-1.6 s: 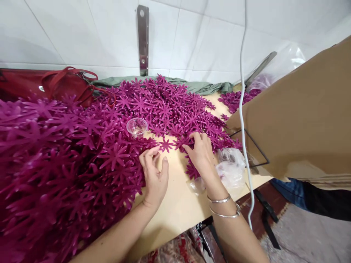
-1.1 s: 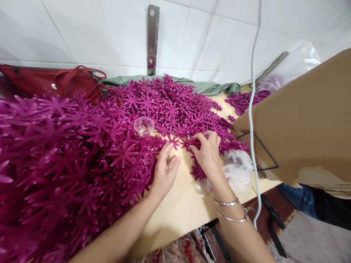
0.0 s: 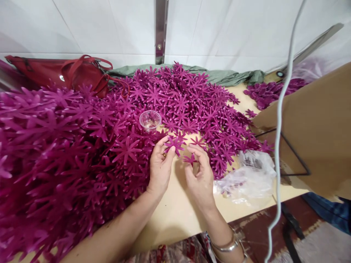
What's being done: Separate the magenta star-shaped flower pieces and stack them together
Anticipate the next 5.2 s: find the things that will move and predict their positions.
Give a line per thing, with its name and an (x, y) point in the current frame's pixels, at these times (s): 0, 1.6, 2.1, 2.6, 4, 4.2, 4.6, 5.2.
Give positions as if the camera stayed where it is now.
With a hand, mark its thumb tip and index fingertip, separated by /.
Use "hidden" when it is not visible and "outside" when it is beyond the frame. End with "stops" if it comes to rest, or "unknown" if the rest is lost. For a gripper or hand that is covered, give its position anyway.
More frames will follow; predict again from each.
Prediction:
magenta star-shaped flower piece: (191, 159) (180, 168) stops
right hand: (191, 163)/(190, 149) (131, 123)/(142, 127) (169, 155)/(163, 145) (174, 165)/(168, 151) (135, 126)/(143, 130) (134, 126)/(141, 129) (137, 121)/(145, 126) (170, 160)/(166, 149)

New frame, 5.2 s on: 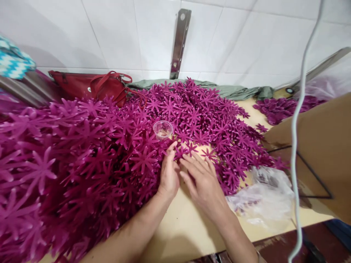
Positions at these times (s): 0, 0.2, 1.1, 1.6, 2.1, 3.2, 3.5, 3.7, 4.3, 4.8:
magenta flower piece stack: (184, 151) (183, 151) (190, 149) (185, 151) (182, 150) (183, 154) (191, 153) (190, 151) stops
magenta star-shaped flower piece: hidden hidden hidden hidden hidden (187, 155) (203, 144) (230, 140) hidden hidden
left hand: (175, 151)/(176, 142) (182, 153)/(177, 142) (187, 152)/(180, 144) (181, 151)/(181, 148) (175, 149)/(176, 151) unknown
right hand: (184, 170)/(179, 159) (191, 151)/(192, 143) (194, 151)/(197, 147) (191, 154)/(188, 148) (209, 147)/(211, 142) (177, 165)/(177, 158) (197, 153)/(193, 150) (226, 151)/(217, 155) (198, 153)/(197, 150) (195, 154)/(195, 151)

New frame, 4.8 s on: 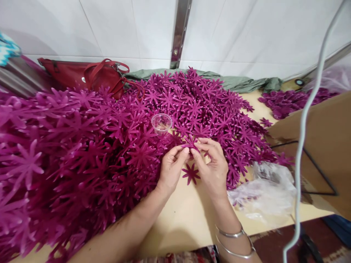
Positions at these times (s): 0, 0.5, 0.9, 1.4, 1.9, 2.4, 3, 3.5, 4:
right hand: (194, 150)/(195, 146) (194, 150)/(194, 148) (195, 149)/(194, 150) (200, 147)/(198, 150) (191, 152)/(192, 147) (200, 148)/(199, 143) (201, 147)/(201, 150) (195, 150)/(200, 154) (193, 152)/(189, 152)

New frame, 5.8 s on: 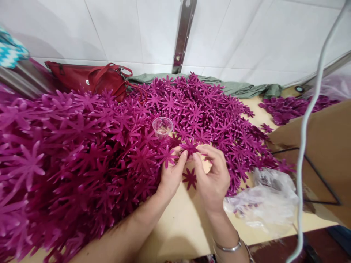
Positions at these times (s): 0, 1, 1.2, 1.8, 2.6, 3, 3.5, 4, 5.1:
magenta flower piece stack: (190, 147) (202, 165) (210, 162) (186, 148) (190, 151) (191, 151) (193, 153) (193, 154) (198, 157)
right hand: (193, 157)/(194, 150) (197, 164)/(196, 154) (231, 157)/(229, 149) (191, 181)/(187, 182) (197, 160)/(197, 154) (198, 157)/(197, 158) (197, 158)/(195, 160) (198, 158)/(198, 161) (207, 163)/(208, 167)

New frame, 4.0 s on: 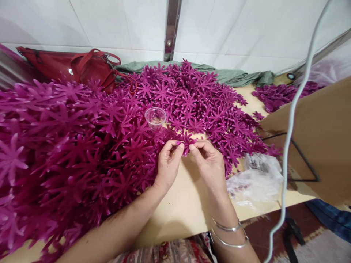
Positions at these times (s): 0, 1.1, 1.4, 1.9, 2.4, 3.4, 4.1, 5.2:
magenta flower piece stack: (186, 142) (191, 145) hidden hidden hidden (186, 143) (181, 139) (179, 139)
magenta star-shaped flower piece: hidden (207, 151) (129, 157) (106, 145) hidden hidden hidden hidden
left hand: (184, 144)/(181, 148) (189, 147)/(189, 149) unknown
right hand: (191, 146)/(191, 149) (198, 149)/(200, 153) (124, 163)/(133, 169) (95, 154)/(97, 146) (187, 142)/(182, 133) (191, 139)/(190, 141) (183, 146)/(184, 138) (193, 140)/(198, 127)

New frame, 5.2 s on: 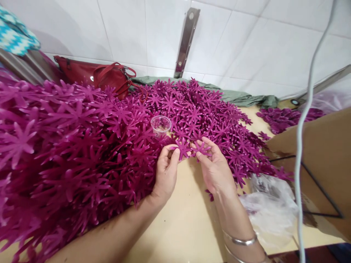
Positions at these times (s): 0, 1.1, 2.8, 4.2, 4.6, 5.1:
magenta flower piece stack: (182, 148) (215, 192) hidden (164, 175) (162, 169) (161, 163)
magenta star-shaped flower piece: (202, 149) (234, 150) (136, 153) stops
left hand: (179, 148)/(178, 149) (217, 187)/(211, 189) (163, 176)/(165, 168) (163, 172)/(163, 175) (158, 168)/(159, 168) (160, 168)/(159, 159)
right hand: (196, 151)/(202, 139) (226, 143)/(232, 147) (133, 167)/(119, 151) (170, 172)/(168, 178) (191, 154)/(189, 155) (185, 158)/(185, 157)

